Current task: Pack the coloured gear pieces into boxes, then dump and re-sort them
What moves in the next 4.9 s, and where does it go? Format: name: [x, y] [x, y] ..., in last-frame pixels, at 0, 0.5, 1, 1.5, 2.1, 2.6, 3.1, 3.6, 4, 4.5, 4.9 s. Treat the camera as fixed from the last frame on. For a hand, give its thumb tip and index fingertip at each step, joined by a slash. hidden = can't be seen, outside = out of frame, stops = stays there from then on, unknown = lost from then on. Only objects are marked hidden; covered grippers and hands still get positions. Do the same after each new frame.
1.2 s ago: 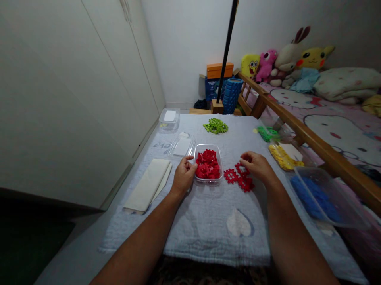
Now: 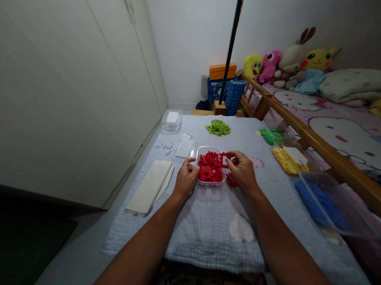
red gear piece: [231, 179] [231, 179] [231, 179] [231, 179] [231, 179] [235, 164] [214, 167] hidden hidden hidden hidden
red gear piece: [248, 189] [248, 189] [248, 189] [248, 189] [248, 189] [248, 189] [248, 186] [248, 184] [244, 174] [214, 158] [214, 158]
right hand: [227, 159]/[225, 156] [233, 158]/[230, 154] [218, 171]/[210, 168] [215, 168]/[207, 165] [238, 182]/[234, 170] [234, 172]/[234, 162] [218, 168]/[221, 157] [245, 189]/[243, 179] [240, 179]/[236, 168] [215, 162]/[210, 152] [221, 163]/[218, 154]

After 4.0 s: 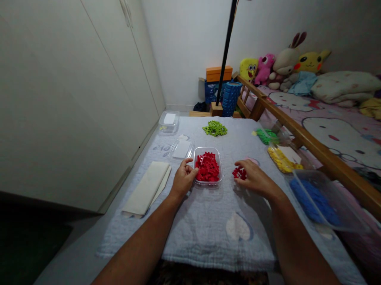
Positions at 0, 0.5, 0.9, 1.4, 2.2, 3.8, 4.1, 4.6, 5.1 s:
red gear piece: [239, 173] [210, 157] [210, 158] [210, 158] [208, 155] hidden hidden hidden hidden
left hand: [198, 168]/[193, 162] [198, 168]/[194, 161] [198, 169]/[194, 161] [198, 168]/[194, 161] [198, 169]/[194, 161] [198, 167]/[196, 164] [196, 169]/[194, 163] [188, 163]/[188, 160] [186, 160]/[186, 162]
right hand: [236, 178]/[233, 167] [212, 162]/[206, 152] [217, 163]/[214, 154] [216, 161]/[213, 157] [215, 154]/[213, 155] [216, 164]/[213, 161] [228, 157]/[224, 157] stops

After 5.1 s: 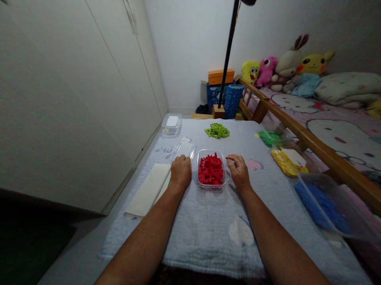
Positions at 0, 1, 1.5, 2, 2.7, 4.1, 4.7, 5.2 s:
clear lid with white label: [185, 151] [191, 137] [213, 149] [212, 155] [211, 165] [211, 165] [213, 164] [213, 161]
left hand: [188, 163]/[188, 164] [184, 153]/[184, 155] [194, 158]/[194, 161] [203, 166]/[196, 172] [202, 173]/[192, 181] [202, 174]/[198, 181] [206, 174]/[199, 180] [206, 171]/[201, 178]
right hand: [228, 161]/[225, 160] [230, 160]/[228, 156] [223, 161]/[229, 149] [224, 163]/[226, 152] [226, 171]/[225, 158] [225, 171]/[224, 157] [227, 169]/[226, 157] [223, 163]/[224, 160]

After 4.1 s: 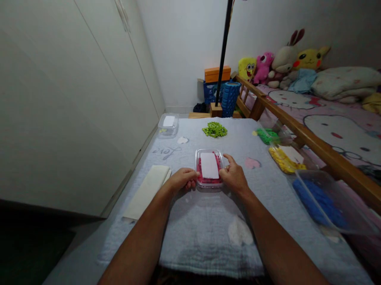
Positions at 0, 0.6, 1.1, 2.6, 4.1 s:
clear plastic box of red gear pieces: [209, 170] [211, 168] [211, 166] [211, 165] [238, 151]
clear lid with white label: [209, 165] [211, 164] [212, 162] [211, 159] [238, 147]
left hand: [200, 174]/[196, 182] [205, 175]/[198, 181] [204, 171]/[199, 179] [204, 170]/[199, 177] [206, 179]/[207, 180]
right hand: [224, 171]/[222, 156] [225, 169]/[224, 156] [222, 163]/[223, 159] [218, 169]/[218, 162] [250, 152]/[250, 152]

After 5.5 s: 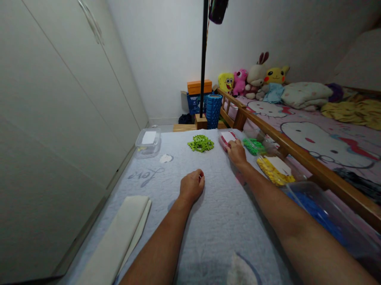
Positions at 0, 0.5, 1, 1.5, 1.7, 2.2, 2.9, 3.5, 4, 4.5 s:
clear plastic box of red gear pieces: [229, 142] [227, 134] [229, 131] [229, 130] [230, 130] [235, 128] stops
clear lid with white label: [229, 137] [227, 130] [229, 127] [229, 127] [230, 127] [235, 125] stops
right hand: [228, 147]/[226, 147] [230, 139]/[227, 138] [232, 132]/[230, 135] [232, 137]/[227, 135] [233, 139]/[227, 139] [230, 137]/[232, 135] [230, 136]/[233, 134] [231, 134]/[235, 134] [239, 132]/[240, 131] [240, 136]/[238, 133]

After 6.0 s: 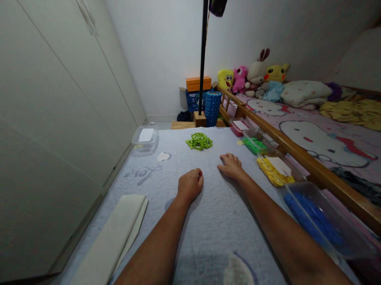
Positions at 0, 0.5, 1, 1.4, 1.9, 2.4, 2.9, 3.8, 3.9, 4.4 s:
empty clear lidded box with white label: [145, 139] [145, 139] [145, 139] [145, 139] [147, 139] [163, 154] [170, 160] [168, 156] stops
bunch of lime green gear pieces: [199, 142] [199, 142] [199, 142] [199, 142] [199, 142] [199, 142] [199, 142] [196, 141] [196, 141] [209, 170]
left hand: [201, 177]/[201, 177] [200, 176]/[201, 177] [200, 176]/[201, 176] [159, 152]/[159, 143] [149, 149]/[153, 144] [172, 163]/[173, 161] [182, 173]/[179, 170] [178, 169]/[175, 167] stops
right hand: [219, 166]/[219, 158] [218, 171]/[219, 163] [218, 171]/[218, 164] [218, 171]/[218, 164] [218, 171]/[218, 164] [218, 171]/[218, 164] [218, 171]/[217, 165] [192, 146]/[199, 133] [195, 147]/[199, 136] [201, 160]/[200, 157]

